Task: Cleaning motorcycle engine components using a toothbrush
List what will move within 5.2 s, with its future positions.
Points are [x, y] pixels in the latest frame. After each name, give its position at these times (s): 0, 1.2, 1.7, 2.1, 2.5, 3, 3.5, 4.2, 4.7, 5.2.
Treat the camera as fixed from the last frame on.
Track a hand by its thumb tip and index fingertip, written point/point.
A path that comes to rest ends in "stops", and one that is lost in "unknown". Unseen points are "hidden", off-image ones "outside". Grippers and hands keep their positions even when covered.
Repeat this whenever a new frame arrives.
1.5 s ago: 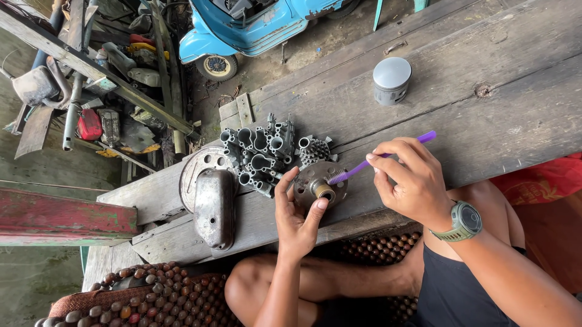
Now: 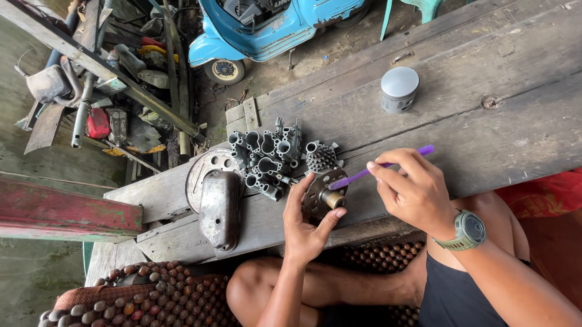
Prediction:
purple toothbrush: [380, 166] [369, 173] [369, 175] [376, 168] [369, 176] [376, 167] [379, 167] [380, 164] [380, 166] [387, 165]
left hand: [345, 210]/[309, 173] [347, 215]/[312, 195] [349, 216]/[323, 181] [349, 216]/[321, 183] [344, 213]/[322, 181] [342, 209]/[314, 172] [342, 210]/[313, 175] [338, 212]/[306, 172] [334, 216]/[301, 173] [326, 210]/[295, 172]
right hand: [381, 171]/[371, 175] [371, 182]/[361, 174] [373, 183]/[360, 172] [379, 173]/[370, 164] [376, 178]/[362, 170] [377, 170]/[370, 170] [379, 172]/[370, 169] [385, 167]/[372, 167] [382, 171]/[369, 171] [387, 170]/[374, 171]

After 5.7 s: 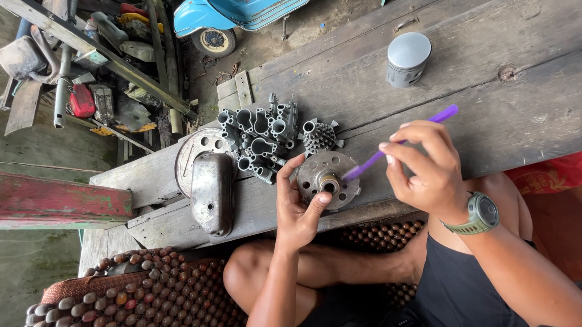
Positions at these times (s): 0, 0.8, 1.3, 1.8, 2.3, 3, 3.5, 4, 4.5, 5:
purple toothbrush: [398, 144] [394, 144] [390, 147] [389, 149] [387, 154] [395, 142] [382, 149] [379, 152] [386, 148] [388, 147]
left hand: [324, 194]/[297, 156] [322, 190]/[296, 154] [324, 190]/[318, 170] [321, 189]/[316, 170] [321, 192]/[285, 160] [329, 196]/[296, 158] [340, 202]/[307, 160] [347, 204]/[314, 161] stops
right hand: [395, 151]/[382, 149] [391, 151]/[378, 150] [386, 154]/[375, 153] [388, 157]/[374, 155] [386, 161]/[371, 162] [395, 149]/[379, 147] [384, 155]/[367, 155] [381, 159]/[363, 159] [387, 156]/[370, 154] [389, 156]/[373, 151]

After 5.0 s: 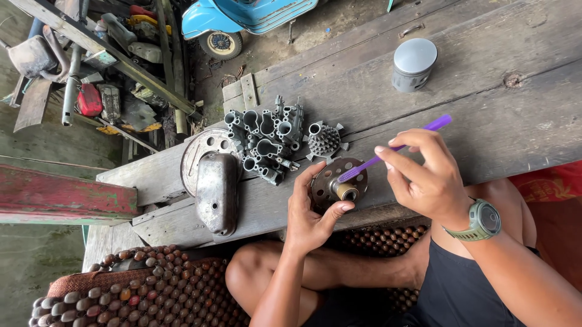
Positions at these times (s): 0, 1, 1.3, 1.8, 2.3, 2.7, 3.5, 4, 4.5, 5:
purple toothbrush: [394, 150] [400, 145] [392, 149] [395, 149] [406, 142] [428, 136] [425, 140] [410, 151] [403, 148] [393, 147]
round perforated metal plate with hub: [339, 184] [335, 182] [337, 183] [335, 179] [351, 180] [358, 180] [359, 190] [356, 192] [349, 186] [349, 187]
left hand: [351, 205]/[319, 162] [339, 201]/[306, 159] [341, 201]/[309, 158] [344, 201]/[312, 159] [360, 195]/[361, 182] [355, 193]/[366, 183] [372, 224]/[349, 171] [374, 227]/[328, 162] [368, 218]/[325, 152] [364, 219]/[326, 156]
right hand: [394, 159]/[379, 154] [407, 148]/[392, 141] [398, 155]/[377, 152] [405, 151]/[391, 145] [416, 141]/[402, 135] [430, 138]/[419, 133] [421, 145]/[410, 141] [406, 158]/[392, 157] [400, 156]/[385, 157] [391, 153]/[379, 154]

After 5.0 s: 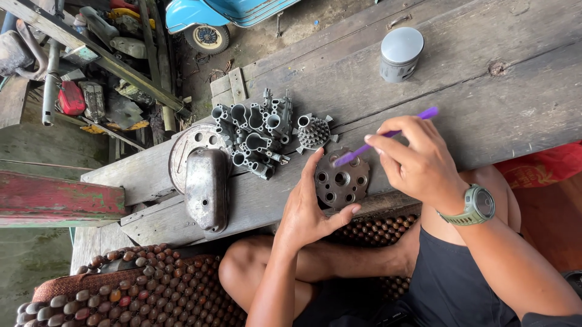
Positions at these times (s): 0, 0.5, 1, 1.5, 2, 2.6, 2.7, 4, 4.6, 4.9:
purple toothbrush: [384, 137] [381, 143] [376, 147] [374, 155] [376, 154] [383, 145] [382, 148] [374, 162] [383, 161] [388, 164]
right hand: [382, 143]/[370, 145] [377, 149]/[362, 150] [375, 151]/[358, 154] [372, 159]/[354, 158] [371, 157]/[356, 158] [381, 152]/[359, 149] [378, 153]/[357, 152] [369, 166]/[353, 168] [381, 165]/[363, 164] [382, 170]/[368, 172]

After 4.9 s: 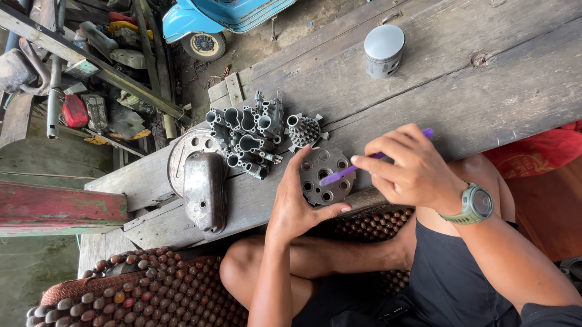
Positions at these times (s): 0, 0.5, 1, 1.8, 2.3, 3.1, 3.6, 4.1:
purple toothbrush: [376, 157] [371, 167] [387, 153] [375, 151] [370, 151] stops
right hand: [370, 163]/[357, 165] [368, 173]/[353, 175] [381, 161]/[371, 162] [373, 154]/[357, 159] [368, 162]/[352, 161] [364, 163]/[353, 165] [364, 165]/[359, 168] [359, 163]/[356, 162]

